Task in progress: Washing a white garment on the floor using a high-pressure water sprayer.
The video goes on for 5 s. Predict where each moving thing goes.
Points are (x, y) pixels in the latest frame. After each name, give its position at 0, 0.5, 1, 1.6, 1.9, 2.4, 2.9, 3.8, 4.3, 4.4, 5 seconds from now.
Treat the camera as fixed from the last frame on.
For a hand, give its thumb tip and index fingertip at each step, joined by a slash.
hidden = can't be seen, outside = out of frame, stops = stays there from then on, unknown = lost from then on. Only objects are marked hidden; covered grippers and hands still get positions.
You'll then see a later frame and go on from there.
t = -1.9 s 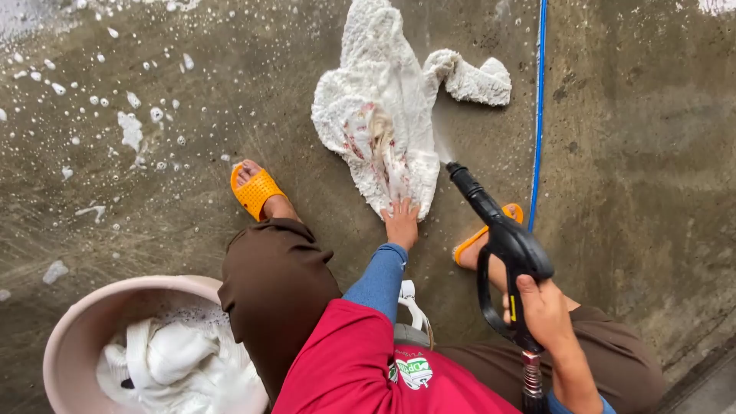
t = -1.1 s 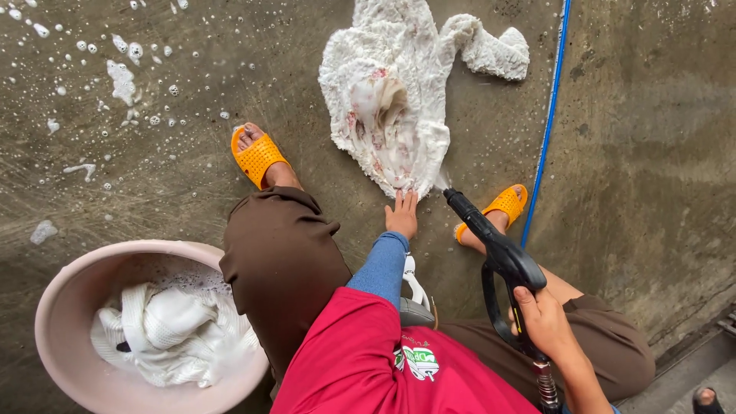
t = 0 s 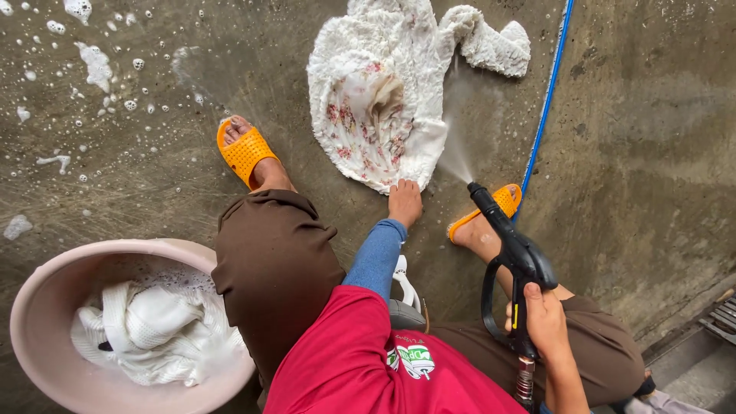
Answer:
fluffy white garment: (389, 83) (390, 83) (399, 93) (398, 94) (400, 100) (411, 100) (410, 98) (415, 109) (413, 102) (412, 99) (420, 96)
black pressure washer spray gun: (517, 259) (529, 239) (557, 233) (542, 216) (547, 234) (558, 241) (563, 214) (546, 225) (558, 172) (555, 149) (522, 108)
left hand: (418, 196)/(413, 186) (425, 193)/(429, 167) (441, 214)/(454, 194) (408, 191)/(413, 180) (417, 190)/(414, 190) (400, 144)/(380, 123) (372, 134)/(365, 122) (403, 155)/(392, 149) (367, 103)/(354, 95) (364, 89)/(342, 78) (396, 129)/(393, 124)
right hand: (531, 279)/(511, 314) (527, 267)/(514, 277) (536, 266)/(520, 281) (524, 246)/(513, 259) (533, 264)/(516, 284) (533, 270)/(519, 279) (528, 245)/(514, 261) (523, 259)/(511, 272) (517, 224)/(504, 239) (522, 209)/(510, 224) (484, 183)/(473, 189)

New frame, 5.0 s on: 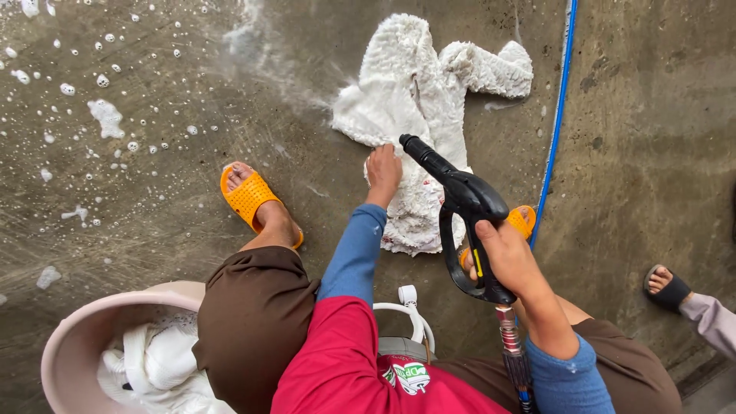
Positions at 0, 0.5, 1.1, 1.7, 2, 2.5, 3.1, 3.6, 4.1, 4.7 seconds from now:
fluffy white garment: (419, 124) (421, 129) (433, 128) (435, 131) (437, 133) (441, 137) (441, 137) (452, 130) (452, 137) (442, 140)
black pressure washer spray gun: (469, 205) (462, 224) (540, 332) stops
left hand: (397, 158)/(393, 153) (360, 125)/(347, 125) (420, 173)/(418, 165) (397, 167)/(402, 160) (395, 179)/(411, 172) (419, 177)/(422, 172) (415, 180)/(417, 167) (422, 190)/(414, 187) (421, 179)/(416, 190) (398, 169)/(409, 167)
right hand: (480, 224)/(470, 228) (467, 237)/(490, 218) (445, 168)/(444, 160) (434, 176)/(426, 172) (439, 169)/(428, 162) (447, 185)/(429, 168) (437, 197)/(430, 173) (438, 162)/(445, 143) (421, 151)/(418, 152) (427, 158)/(423, 162)

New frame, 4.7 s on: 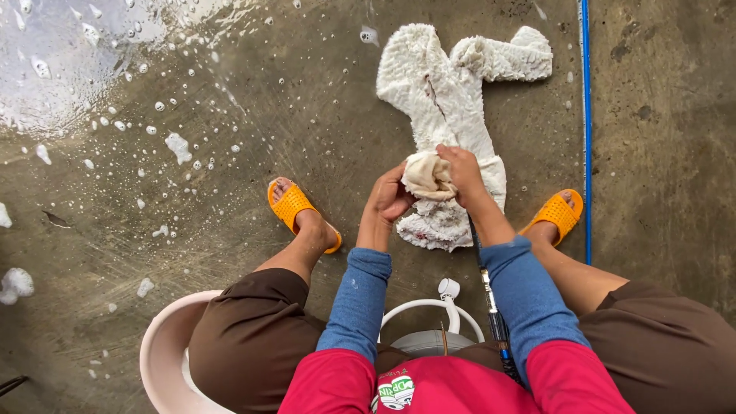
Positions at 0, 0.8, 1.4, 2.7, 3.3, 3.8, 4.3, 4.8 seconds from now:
black pressure washer spray gun: (477, 239) (477, 239) (473, 209) (497, 217) (486, 240) (491, 232) (480, 227) (491, 228)
left hand: (413, 160)/(425, 158) (332, 165)/(315, 155) (363, 142)/(362, 126) (408, 191)/(409, 167) (407, 196)/(410, 172) (407, 196)/(410, 172) (396, 178)/(399, 169) (398, 167)/(398, 162)
right hand: (439, 146)/(436, 151) (372, 178)/(368, 175) (463, 231)/(487, 206) (504, 254)/(510, 266) (492, 269)/(496, 286) (495, 260)/(495, 278) (486, 253)/(486, 272) (496, 257)/(495, 273)

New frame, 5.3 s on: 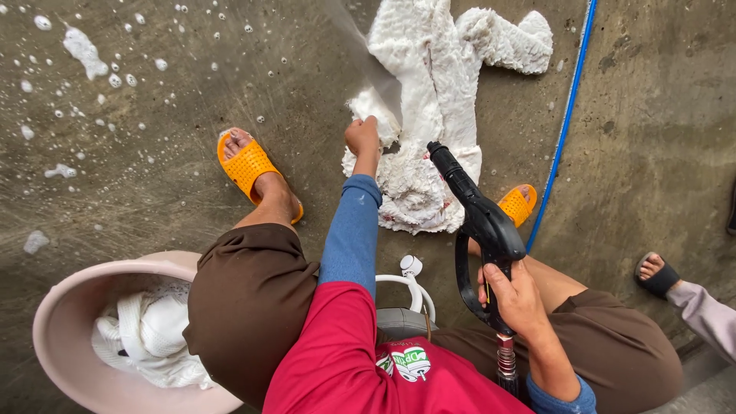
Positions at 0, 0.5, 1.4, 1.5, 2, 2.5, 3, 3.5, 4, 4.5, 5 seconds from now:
black pressure washer spray gun: (489, 230) (493, 243) (478, 238) (479, 239) (487, 256) (496, 262) (510, 263) (486, 247) (505, 250) (508, 252) (494, 256)
left hand: (371, 123)/(370, 127) (385, 144)/(384, 143) (386, 139)/(388, 143) (385, 143)/(386, 147) (387, 153)/(385, 154) (380, 141)/(378, 153) (372, 129)/(371, 136) (389, 147)/(392, 155) (383, 114)/(377, 125) (358, 121)/(359, 131) (386, 155)/(384, 153)
right hand: (491, 261)/(482, 277) (493, 277)/(487, 294) (478, 266)/(474, 281) (478, 267)/(474, 283) (490, 285)/(483, 304) (497, 294)/(491, 314) (511, 302)/(498, 318) (485, 276)/(477, 295) (504, 283)/(496, 299) (508, 287)/(496, 303) (493, 286)/(486, 305)

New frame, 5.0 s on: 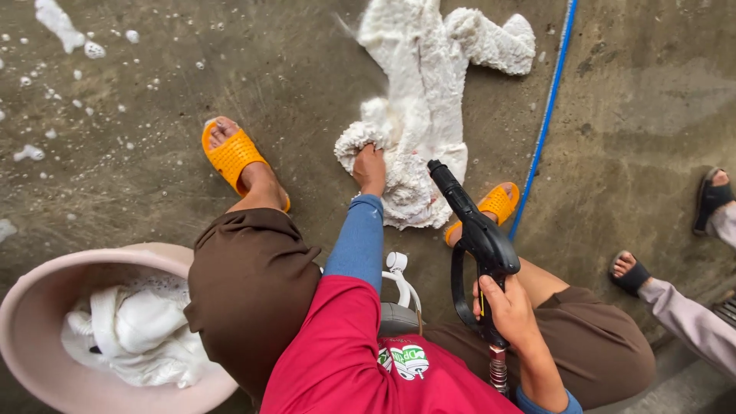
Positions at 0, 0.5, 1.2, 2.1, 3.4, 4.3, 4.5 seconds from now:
black pressure washer spray gun: (484, 245) (469, 232) (478, 243) (464, 245) (460, 264) (468, 264) (460, 256)
left hand: (377, 149)/(375, 148) (378, 152)/(375, 152) (374, 147)/(374, 151) (381, 168)/(381, 149) (370, 144)/(366, 143) (385, 167)/(390, 148) (385, 169)/(389, 150)
right hand: (483, 274)/(476, 293) (468, 262)/(461, 281) (473, 272)/(466, 292) (465, 264)/(462, 281) (469, 283)/(468, 300) (467, 277)/(467, 294) (460, 270)/(460, 286)

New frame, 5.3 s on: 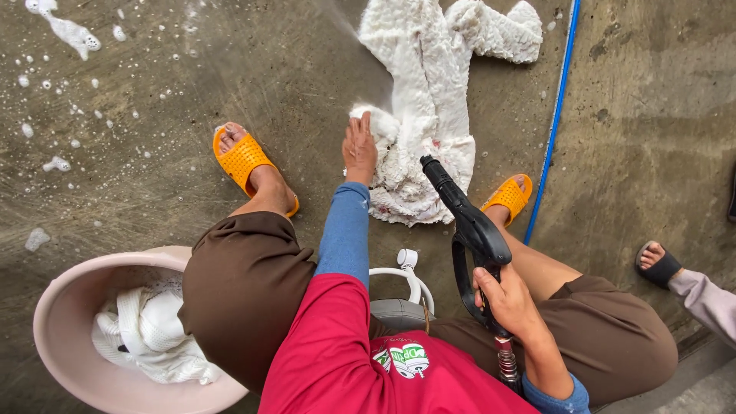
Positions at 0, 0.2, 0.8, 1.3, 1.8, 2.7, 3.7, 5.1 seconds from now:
fluffy white garment: (428, 108) (429, 108) (436, 105) (446, 100) (452, 113) (463, 115) (427, 104) (426, 113)
black pressure washer spray gun: (477, 236) (485, 234) (489, 250) (520, 292) (520, 292) (520, 292) (451, 228) (494, 294)
left hand: (367, 135)/(366, 113) (371, 126)/(377, 110) (393, 99)/(397, 103) (447, 169)/(449, 167) (382, 222)/(391, 225) (425, 222)/(409, 218) (356, 146)/(354, 143) (401, 220)/(408, 210)
right hand: (479, 268)/(477, 285) (483, 269)/(482, 286) (463, 262)/(469, 252) (460, 154)/(465, 137) (407, 231)/(424, 244) (462, 228)/(455, 229) (431, 244)/(452, 216) (502, 313)/(504, 331)

